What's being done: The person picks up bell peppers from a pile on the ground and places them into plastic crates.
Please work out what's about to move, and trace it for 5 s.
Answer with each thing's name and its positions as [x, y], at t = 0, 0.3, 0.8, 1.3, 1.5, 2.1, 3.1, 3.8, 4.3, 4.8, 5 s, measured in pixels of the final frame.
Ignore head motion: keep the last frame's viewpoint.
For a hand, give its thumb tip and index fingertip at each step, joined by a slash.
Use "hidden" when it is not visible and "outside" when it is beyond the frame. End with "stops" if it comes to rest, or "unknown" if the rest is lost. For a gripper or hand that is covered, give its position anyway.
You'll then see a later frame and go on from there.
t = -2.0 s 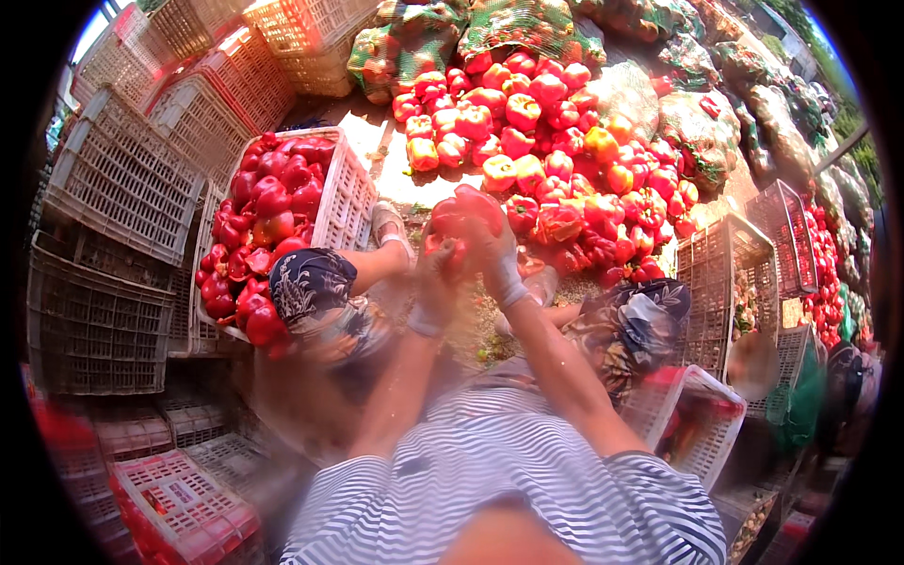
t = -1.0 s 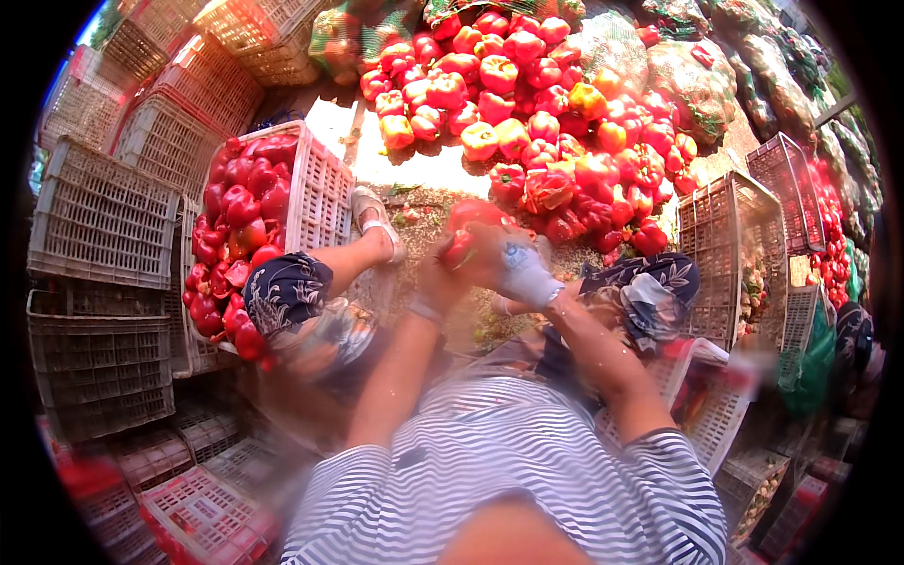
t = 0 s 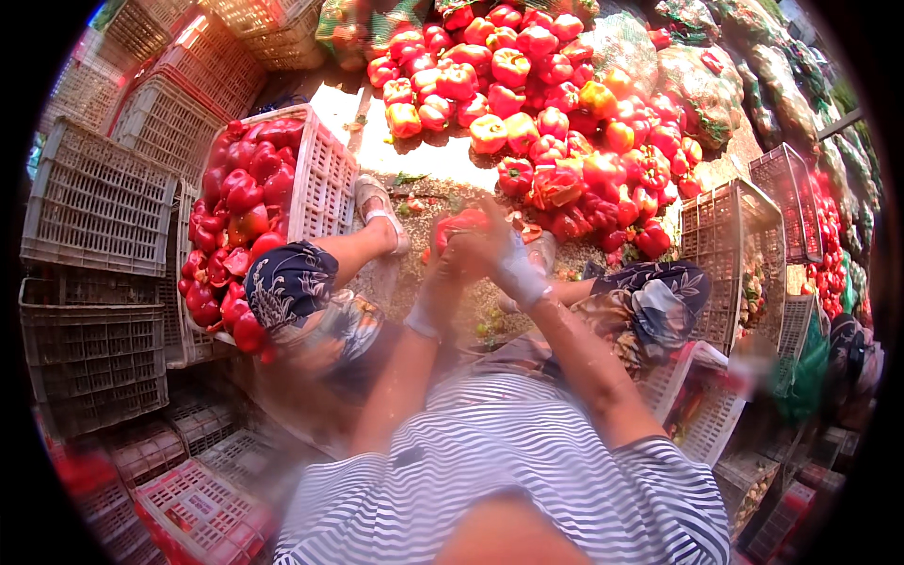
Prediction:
red bell pepper: [462, 230] [473, 235] [485, 198] [532, 176] [540, 179] [500, 215] hidden hidden hidden hidden hidden
red bell pepper: [516, 177] [516, 177] [516, 177] [516, 177] [516, 177] [516, 177] hidden [453, 160] [443, 176] [446, 172] [454, 171]
left hand: [449, 242]/[459, 215] [444, 247]/[450, 220] [479, 201]/[489, 186] [551, 207]/[549, 192] [540, 213]/[542, 205] [463, 187]/[473, 183] [237, 240]/[227, 235] [239, 245]/[226, 238] [239, 243]/[226, 240] [237, 242]/[225, 235] [239, 235]/[228, 228]
right hand: [453, 239]/[480, 200] [438, 264]/[458, 213] [484, 231]/[514, 158] [527, 230]/[554, 157] [521, 240]/[545, 165] [582, 228]/[620, 178] [470, 179]/[458, 150] [451, 173]/[444, 149] [438, 163]/[447, 162] [433, 150]/[447, 146] [450, 171]/[461, 151]

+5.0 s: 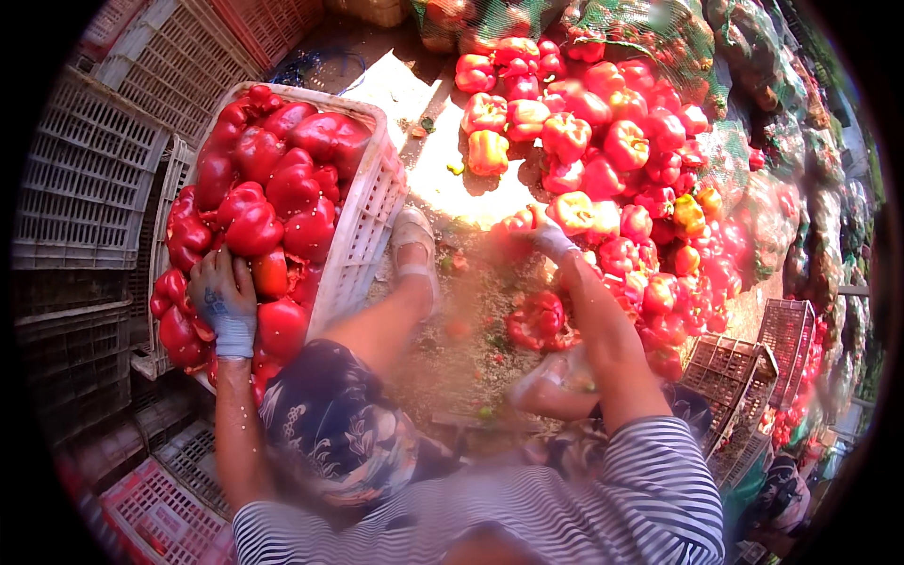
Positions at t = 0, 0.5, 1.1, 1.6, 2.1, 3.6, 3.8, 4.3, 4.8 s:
red bell pepper: [514, 234] [508, 254] [518, 355] [535, 341] [529, 379] [512, 414] [484, 364] [414, 302] [456, 337]
left hand: [236, 259]/[223, 243] [225, 267]/[209, 246] [496, 417]/[499, 346] [520, 399]/[523, 353] [486, 415]/[500, 385] [532, 415]/[518, 366] [499, 370]/[483, 338] [422, 347]/[415, 308] [465, 382]/[454, 335]
right hand: [510, 235]/[527, 208] [495, 251]/[510, 238] [480, 408]/[559, 378] [575, 376]/[569, 322] [560, 386]/[541, 357] [284, 109]/[311, 60] [292, 122]/[316, 75] [452, 333]/[477, 264] [471, 382]/[497, 363]

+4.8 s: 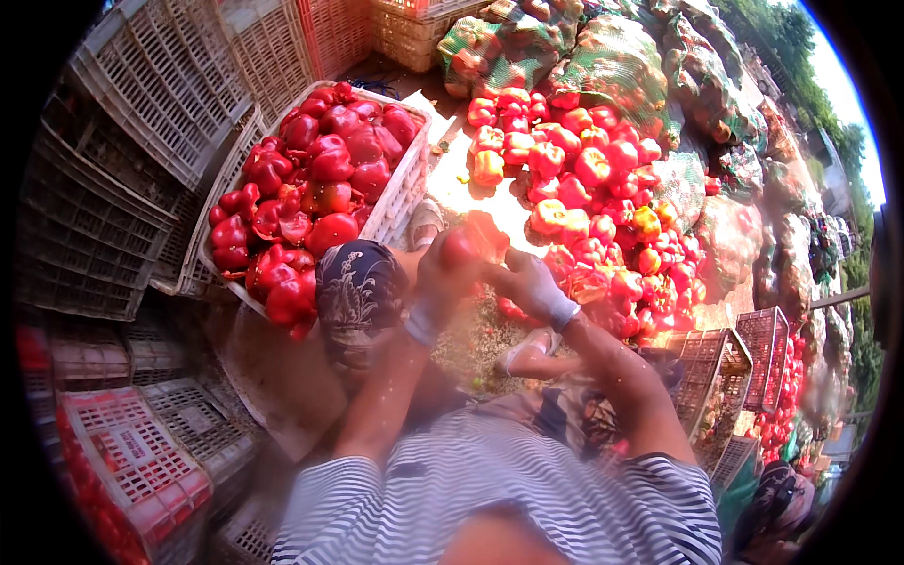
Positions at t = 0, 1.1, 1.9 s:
red bell pepper: [470, 243] [345, 198] [357, 175]
left hand: [479, 263]/[472, 230] [346, 212]/[332, 168] [374, 193]/[371, 167]
right hand: [482, 265]/[498, 271] [522, 274]/[523, 270] [527, 318]/[529, 313]

